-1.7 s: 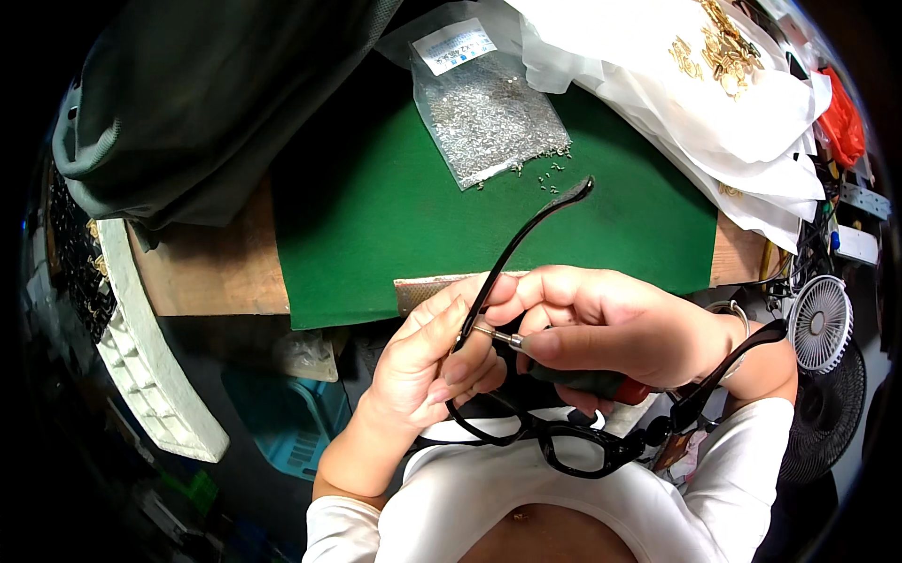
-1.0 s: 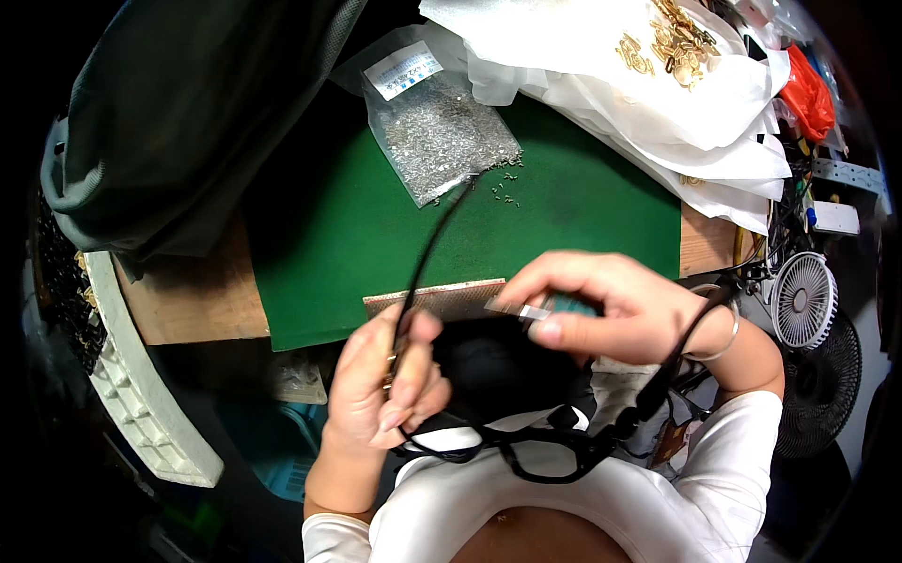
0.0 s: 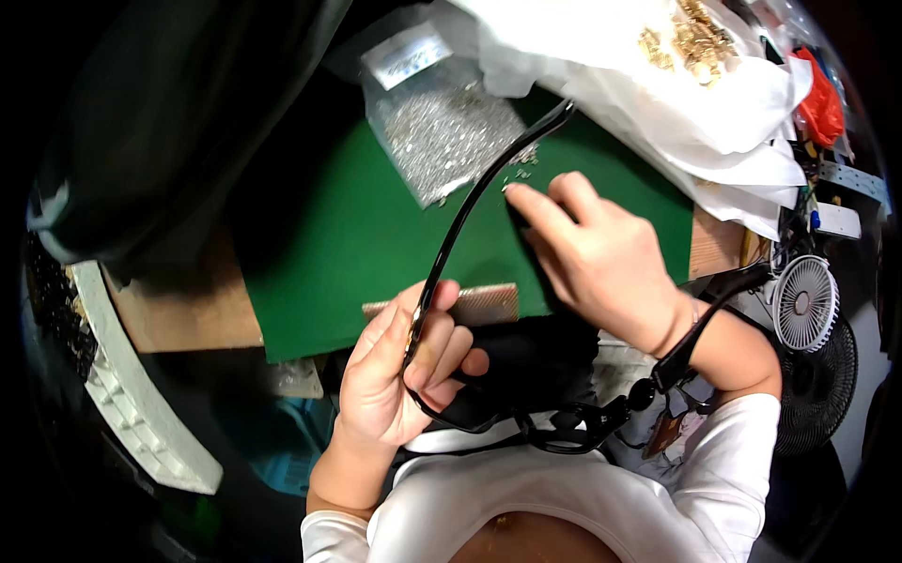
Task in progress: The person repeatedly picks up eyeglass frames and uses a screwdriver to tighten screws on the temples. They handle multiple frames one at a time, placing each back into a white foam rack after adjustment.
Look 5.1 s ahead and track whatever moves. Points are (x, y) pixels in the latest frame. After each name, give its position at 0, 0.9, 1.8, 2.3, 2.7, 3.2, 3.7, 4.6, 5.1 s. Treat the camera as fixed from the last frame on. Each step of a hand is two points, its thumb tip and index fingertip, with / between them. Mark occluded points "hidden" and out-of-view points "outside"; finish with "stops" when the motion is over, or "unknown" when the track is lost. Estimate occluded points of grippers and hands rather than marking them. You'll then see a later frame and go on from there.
teal and red electric screwdriver: hidden (553, 402) (573, 270) (681, 53) (797, 177) (616, 336) (590, 334) (568, 228) (560, 288)
black eyeglass frame: (516, 415) (523, 432) (371, 307) (325, 356) (416, 336) (425, 355) (427, 363) (388, 397) (522, 456)
gold temple ornament: hidden hidden hidden (651, 44) (712, 169) (511, 363) (488, 394) (277, 451) (409, 397)
left hand: (384, 307)/(449, 277) (404, 337)/(469, 301) (277, 287)/(252, 239) (322, 439)/(291, 378) (467, 416)/(445, 373) (496, 384)/(507, 350) (481, 395)/(484, 370) (231, 443)/(266, 419) (388, 343)/(449, 325)
right hand: (550, 231)/(529, 193) (496, 366)/(470, 355) (548, 280)/(542, 249) (661, 60)/(666, 48) (700, 188)/(705, 164) (522, 386)/(571, 309) (518, 424)/(501, 307) (567, 234)/(556, 194) (568, 235)/(542, 192)

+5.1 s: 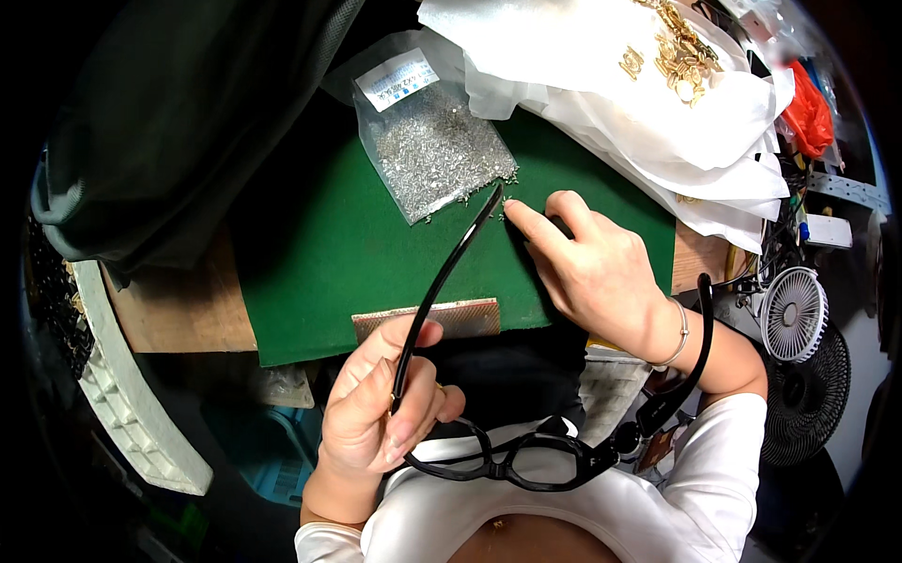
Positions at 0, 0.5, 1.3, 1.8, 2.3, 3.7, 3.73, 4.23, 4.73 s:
teal and red electric screwdriver: (539, 302) (518, 386) (530, 405) (548, 246) (562, 234) (531, 389) (528, 375) (502, 253) (501, 254)
black eyeglass frame: (499, 459) (498, 459) (503, 461) (509, 452) (496, 436) (506, 420) (496, 411) (275, 305) (271, 310)
gold temple ornament: (393, 401) (404, 376) (422, 371) (412, 375) (393, 360) (429, 352) (416, 349) hidden hidden
left hand: (375, 350)/(432, 334) (381, 336)/(433, 316) (404, 326)/(454, 314) (386, 383)/(442, 330) (372, 328)/(438, 290) (423, 348)/(439, 294) (429, 359)/(428, 294) (197, 302)/(184, 282) (111, 54)/(115, 40)
right hand: (551, 252)/(525, 211) (495, 384)/(457, 374) (484, 385)/(465, 366) (546, 248)/(539, 217) (546, 254)/(526, 222) (487, 357)/(465, 342) (492, 352)/(470, 337) (480, 259)/(477, 239) (475, 266)/(467, 236)

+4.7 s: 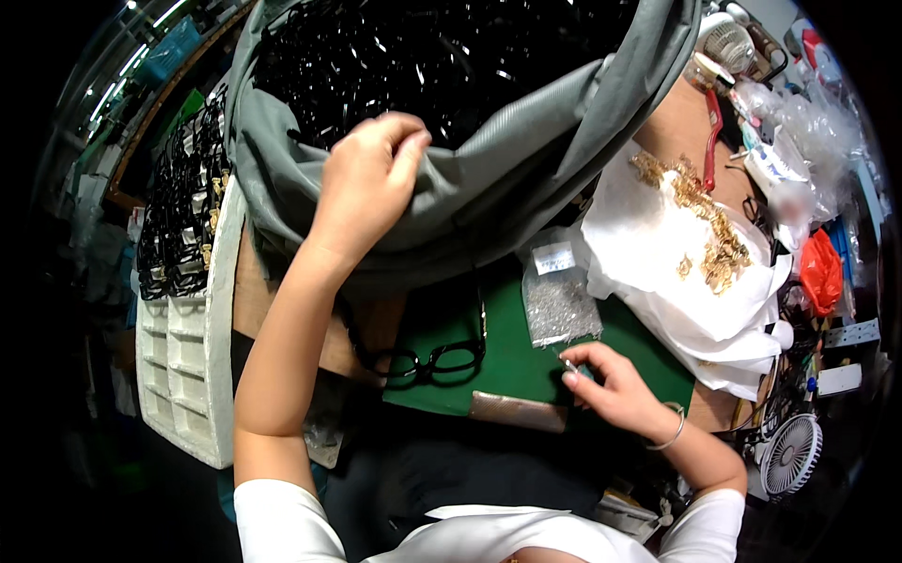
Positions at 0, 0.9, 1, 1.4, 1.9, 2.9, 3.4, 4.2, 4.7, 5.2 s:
teal and red electric screwdriver: (584, 376) (684, 379) (724, 306) (694, 263) (714, 272) (624, 400) (607, 385) (597, 416) (587, 440) (586, 460)
black eyeglass frame: hidden hidden hidden (536, 409) (538, 411) (540, 416) (533, 418) (574, 472) (552, 486) (554, 494)
gold temple ornament: hidden (688, 267) (688, 267) (694, 263) (701, 258) (566, 433) (479, 421) (514, 446) (508, 430) (513, 433)
right hand: (568, 379)/(566, 361) (683, 347)/(679, 343) (706, 299)/(708, 299) (683, 264)/(693, 263) (686, 268)/(697, 267) (586, 424)/(596, 399) (593, 397)/(608, 355) (608, 389)/(604, 360) (574, 435)/(551, 423) (569, 434)/(542, 434)

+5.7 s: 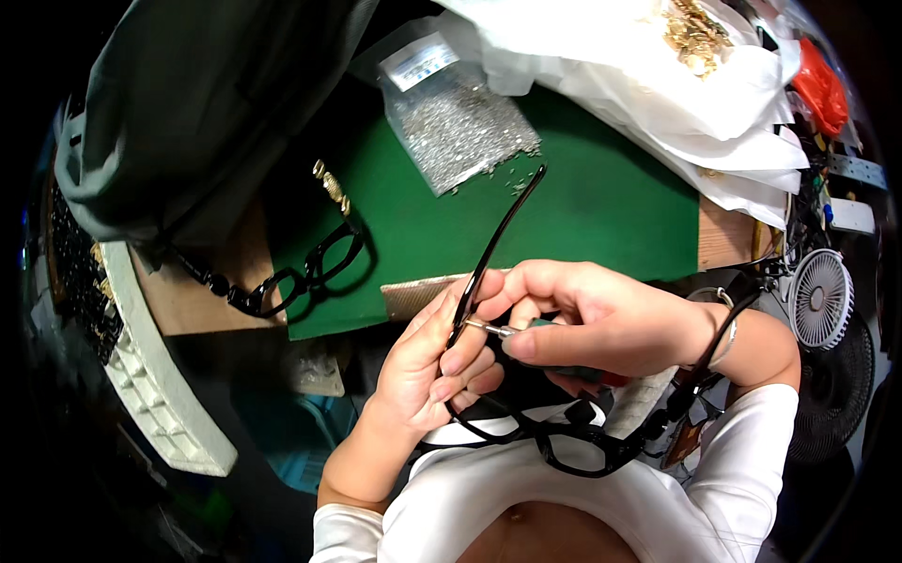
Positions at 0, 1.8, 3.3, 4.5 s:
teal and red electric screwdriver: (561, 359) (547, 332) (652, 229) (629, 279)
black eyeglass frame: (533, 426) (545, 403) (480, 274) (469, 299)
left hand: (441, 294)/(492, 272) (429, 286)/(483, 267) (566, 284)/(577, 222) (548, 326)/(542, 288)
right hand: (518, 338)/(491, 325) (517, 332)/(486, 322) (624, 224)/(631, 212) (557, 303)/(584, 256)

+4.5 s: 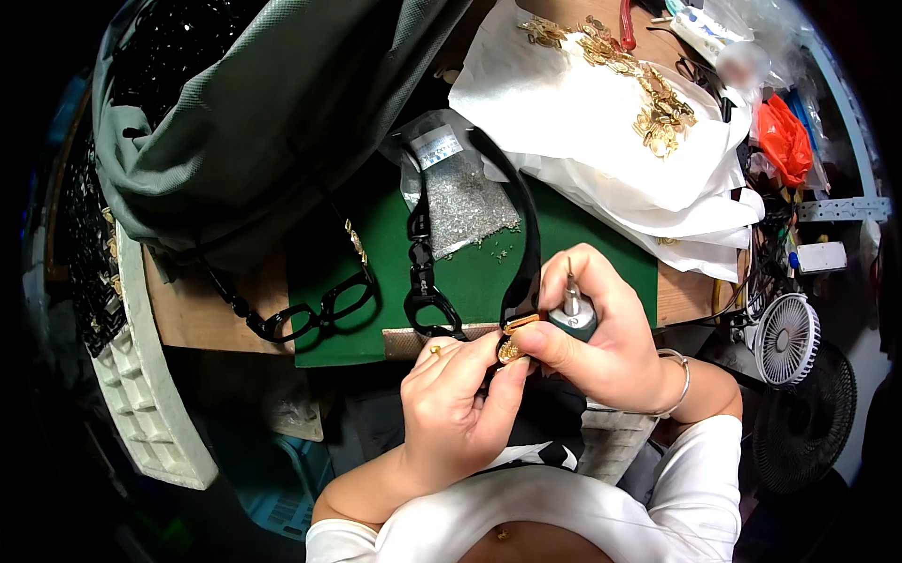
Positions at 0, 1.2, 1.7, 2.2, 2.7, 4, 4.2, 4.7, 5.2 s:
teal and red electric screwdriver: (574, 318) (542, 284) (538, 314) (533, 352) (527, 394) (529, 285) (546, 278) (523, 396) (528, 401)
black eyeglass frame: (459, 335) (425, 356) (513, 428) (493, 440) (501, 447) (509, 425) (505, 424) (511, 442) (514, 436)
gold temple ornament: (514, 342) (357, 381) (438, 401) (418, 371) (435, 373) (430, 361) (433, 351) (443, 357) (449, 349)
left hand: (518, 359)/(514, 329) (350, 376)/(356, 365) (423, 365)/(446, 389) (407, 336)/(450, 323) (426, 335)/(467, 326) (413, 354)/(463, 321) (419, 342)/(468, 314) (429, 346)/(477, 327) (432, 341)/(477, 319)
right hand: (522, 333)/(543, 303) (546, 301)/(538, 266) (542, 297)/(527, 266) (513, 349)/(490, 337) (495, 365)/(473, 366) (535, 294)/(524, 266) (535, 293)/(520, 268) (493, 372)/(462, 377) (496, 361)/(475, 364)

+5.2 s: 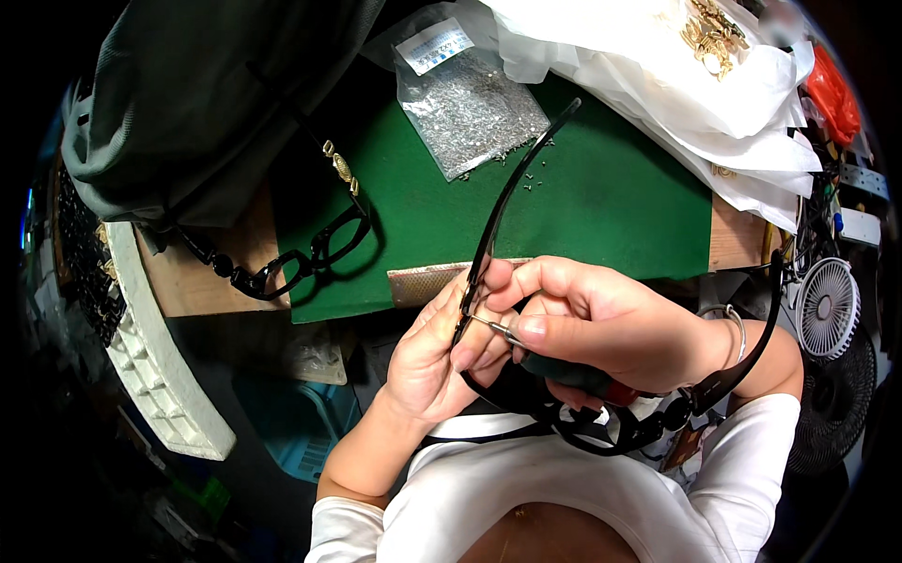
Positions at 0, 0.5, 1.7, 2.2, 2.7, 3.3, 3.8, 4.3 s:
teal and red electric screwdriver: (567, 370) (570, 242) (575, 231) (564, 241) (561, 237) (588, 233) (615, 220) (589, 235)
black eyeglass frame: (310, 260) (310, 260) (139, 355) (116, 341) (117, 346) (117, 346) hidden hidden
black eyeglass frame: (547, 411) (498, 367) (126, 382) (121, 347) (121, 354) (121, 354) hidden hidden
black eyeglass frame: hidden hidden hidden hidden hidden hidden outside (145, 32)
white foam rack: (131, 331) (131, 331) (131, 331) (131, 331) (130, 321) (110, 321) stops
left hand: (443, 290)/(501, 258) (384, 318)/(346, 265) (180, 387)/(167, 374) (127, 351)/(120, 338) (193, 438)/(202, 434) (131, 392)/(112, 403) outside unknown
right hand: (527, 318)/(499, 317) (547, 261)/(540, 216) (559, 243)/(557, 222) (544, 243)/(547, 224) (531, 247)/(534, 219) (554, 245)/(548, 223) (581, 227)/(574, 205) (556, 247)/(547, 223)

